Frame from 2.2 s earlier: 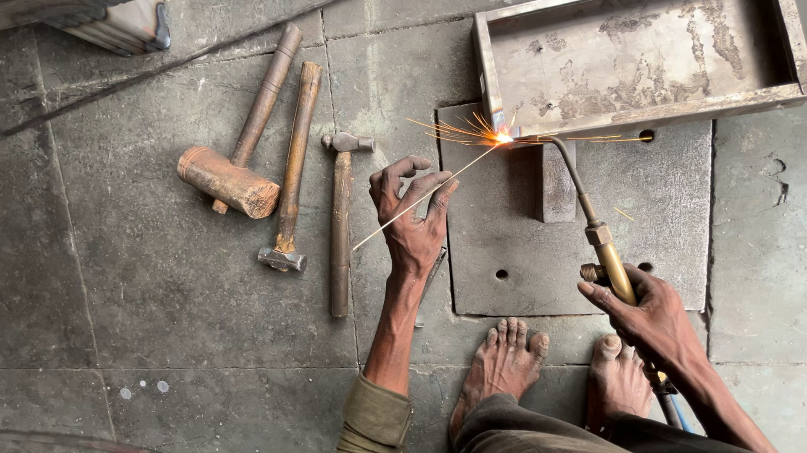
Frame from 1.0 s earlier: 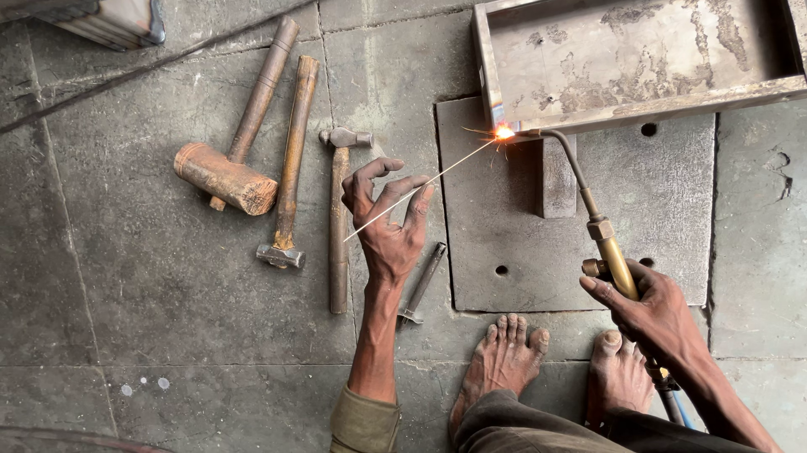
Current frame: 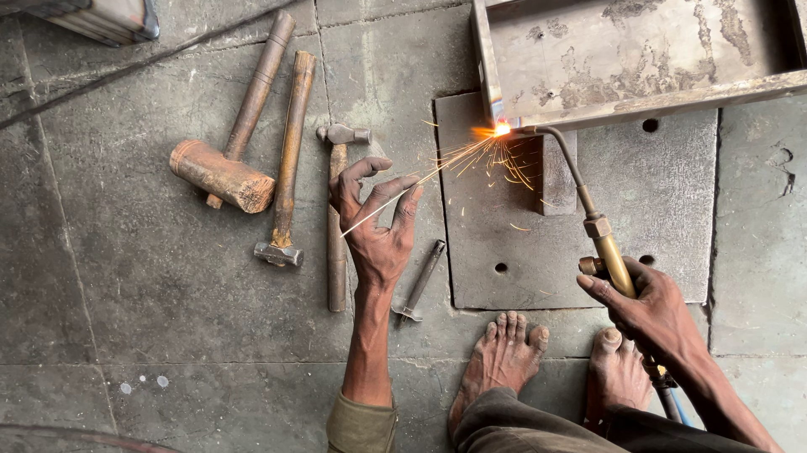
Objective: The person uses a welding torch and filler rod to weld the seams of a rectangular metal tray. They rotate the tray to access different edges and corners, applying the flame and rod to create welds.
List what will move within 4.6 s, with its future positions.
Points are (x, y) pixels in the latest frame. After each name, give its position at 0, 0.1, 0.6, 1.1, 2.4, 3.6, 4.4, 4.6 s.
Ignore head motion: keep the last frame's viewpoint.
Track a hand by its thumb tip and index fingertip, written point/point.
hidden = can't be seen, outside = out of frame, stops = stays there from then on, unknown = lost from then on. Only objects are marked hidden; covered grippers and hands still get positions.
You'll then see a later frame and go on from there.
brass welding torch: (598, 226) (598, 226) (596, 226) (595, 227) (592, 227) (612, 219) (626, 212) (799, 360)
thin filler rod: (415, 186) (414, 188) (420, 203) (429, 202) (387, 185) (373, 261) (374, 260) (365, 37)
left hand: (425, 195)/(415, 182) (426, 196)/(416, 184) (436, 204)/(430, 188) (440, 208)/(436, 191) (390, 200)/(393, 181) (392, 286)/(381, 268) (397, 279)/(381, 263) (407, 111)/(411, 96)
right hand: (583, 282)/(594, 275) (584, 284)/(598, 274) (582, 282)/(590, 270) (583, 288)/(595, 271) (575, 286)/(595, 269) (602, 280)/(624, 266) (634, 277)/(646, 261) (601, 342)/(611, 333)

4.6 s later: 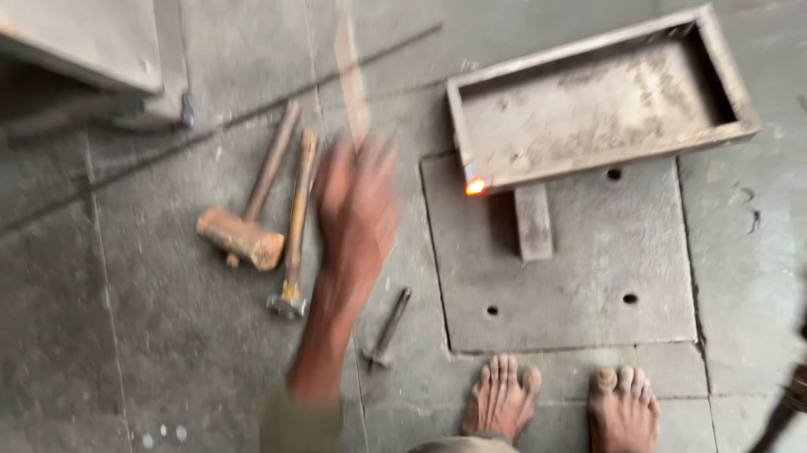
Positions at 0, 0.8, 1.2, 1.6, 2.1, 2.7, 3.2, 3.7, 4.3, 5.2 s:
brass welding torch: (794, 390) outside outside outside outside (803, 307) (799, 208) outside outside (743, 190)
thin filler rod: (357, 113) hidden hidden (428, 109) (468, 145) (456, 152) (485, 186) (463, 181) (459, 187) (478, 187)
rectangular metal tray: (598, 103) (583, 99) (536, 109) (523, 123) (517, 122) (457, 113) (504, 149) (510, 155) (520, 136) (503, 148)
left hand: (392, 167)/(396, 155) (536, 37)/(514, 37) (475, 104)/(454, 126) (450, 127)/(439, 129) (455, 164)/(472, 153) (469, 174)/(464, 165) (490, 215)/(492, 198) (476, 203)/(481, 184) (473, 207)/(481, 187) (496, 221)/(487, 183)
right hand: (599, 375)/(609, 367) (600, 402)/(607, 371) (598, 401)/(600, 364) outside (590, 386)/(591, 359) (595, 369)/(603, 353) (775, 258)/(794, 252) (806, 275)/outside outside (740, 234)/(727, 234)

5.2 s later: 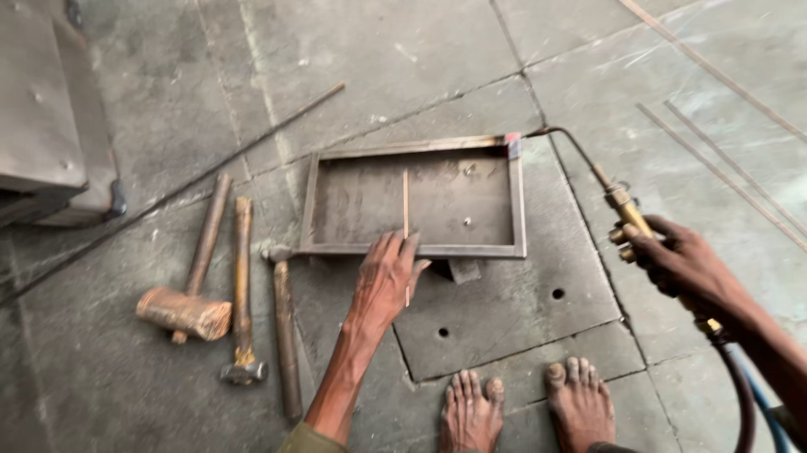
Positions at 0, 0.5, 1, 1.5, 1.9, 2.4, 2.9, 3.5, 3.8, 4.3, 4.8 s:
brass welding torch: (618, 198) (640, 177) (628, 152) (636, 144) (607, 150) (652, 238) (662, 287) (631, 291) (629, 288) (674, 293) (604, 326)
thin filler rod: (406, 237) (423, 202) (415, 202) (397, 189) (394, 185) (347, 251) hidden hidden hidden (336, 379) (344, 261)
rectangular metal tray: (415, 198) (408, 170) (409, 167) (398, 154) (396, 150) (378, 167) stops
left hand: (429, 264)/(414, 231) (454, 264)/(435, 219) (439, 237)/(422, 217) (419, 222)/(401, 201) (419, 220)/(402, 199) (364, 263)/(367, 252) (587, 303)/(597, 277) (618, 309)/(605, 348) (614, 307)/(602, 349) (359, 351)/(344, 331) (333, 278)/(345, 263)
right hand: (627, 233)/(621, 237) (644, 216)/(635, 219) (638, 193)/(636, 199) (636, 186)/(641, 177) (626, 190)/(626, 179) (679, 306)/(694, 255) (681, 368)/(686, 315) (654, 362)/(659, 325) (650, 360)/(655, 323) (687, 352)/(690, 341) (604, 369)/(612, 357)

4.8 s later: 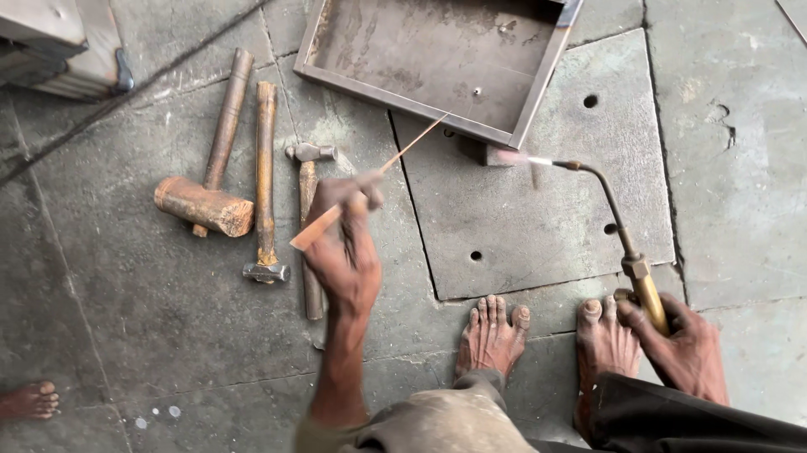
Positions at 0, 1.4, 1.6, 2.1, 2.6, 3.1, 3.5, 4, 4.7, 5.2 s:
brass welding torch: (636, 267) (610, 239) stops
thin filler rod: (375, 176) (466, 195) stops
left hand: (361, 196)/(376, 178) (432, 224)/(431, 227) stops
right hand: (627, 309)/(635, 298) (607, 279)/(619, 266) (606, 279)/(618, 267) (603, 277)/(619, 264) (606, 279)/(617, 263) (604, 280)/(618, 264) (603, 282)/(617, 266) (607, 279)/(621, 272) (607, 282)/(622, 266) (607, 280)/(620, 265)

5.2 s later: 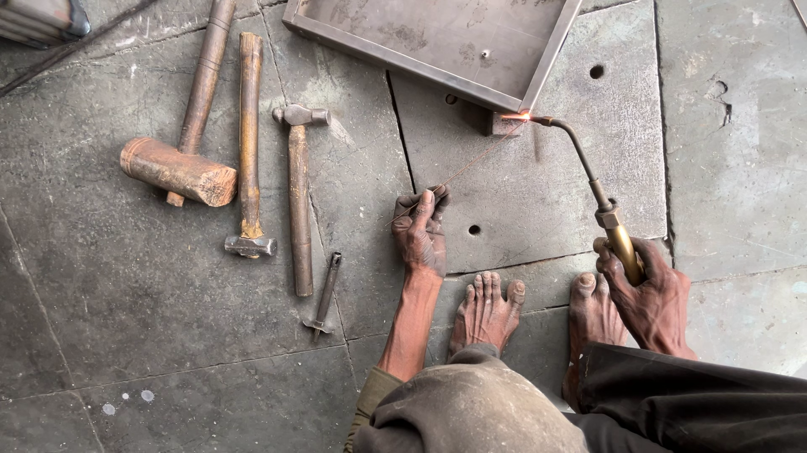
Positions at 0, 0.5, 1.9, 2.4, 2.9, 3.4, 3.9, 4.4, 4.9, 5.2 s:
brass welding torch: (608, 219) (608, 217) (708, 220) (639, 210) (641, 202) stops
thin filler rod: (469, 167) (470, 167) (634, 291) (534, 196) (548, 184) stops
left hand: (429, 196)/(427, 199) (429, 197)/(427, 199) (611, 349)/(614, 328) (540, 230)/(540, 213) (547, 223)/(546, 208) stops
right hand: (603, 260)/(617, 245) (604, 261)/(618, 246) (701, 292)/(712, 273) (642, 277)/(661, 262) (642, 268)/(665, 254) (644, 267)/(669, 253) stops

